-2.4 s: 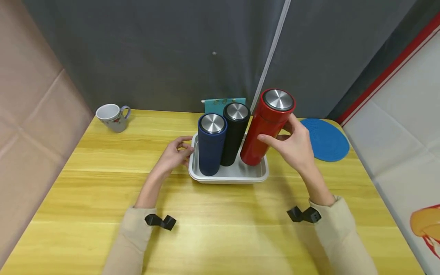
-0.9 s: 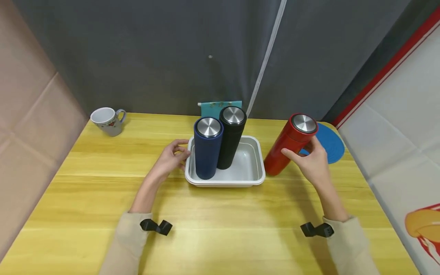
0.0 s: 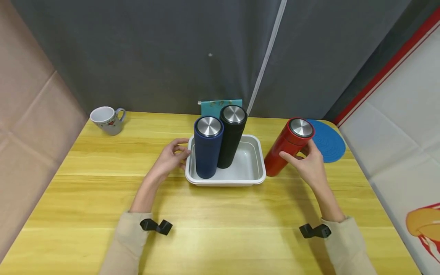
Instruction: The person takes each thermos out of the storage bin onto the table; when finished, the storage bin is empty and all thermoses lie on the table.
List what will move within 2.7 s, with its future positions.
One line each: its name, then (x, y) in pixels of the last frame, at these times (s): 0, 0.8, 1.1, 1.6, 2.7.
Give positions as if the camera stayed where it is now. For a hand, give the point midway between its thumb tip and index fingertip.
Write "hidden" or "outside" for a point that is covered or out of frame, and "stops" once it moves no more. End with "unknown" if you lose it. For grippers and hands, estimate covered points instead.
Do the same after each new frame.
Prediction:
right hand: (290, 144) (290, 145) (294, 146) (300, 155) (257, 154)

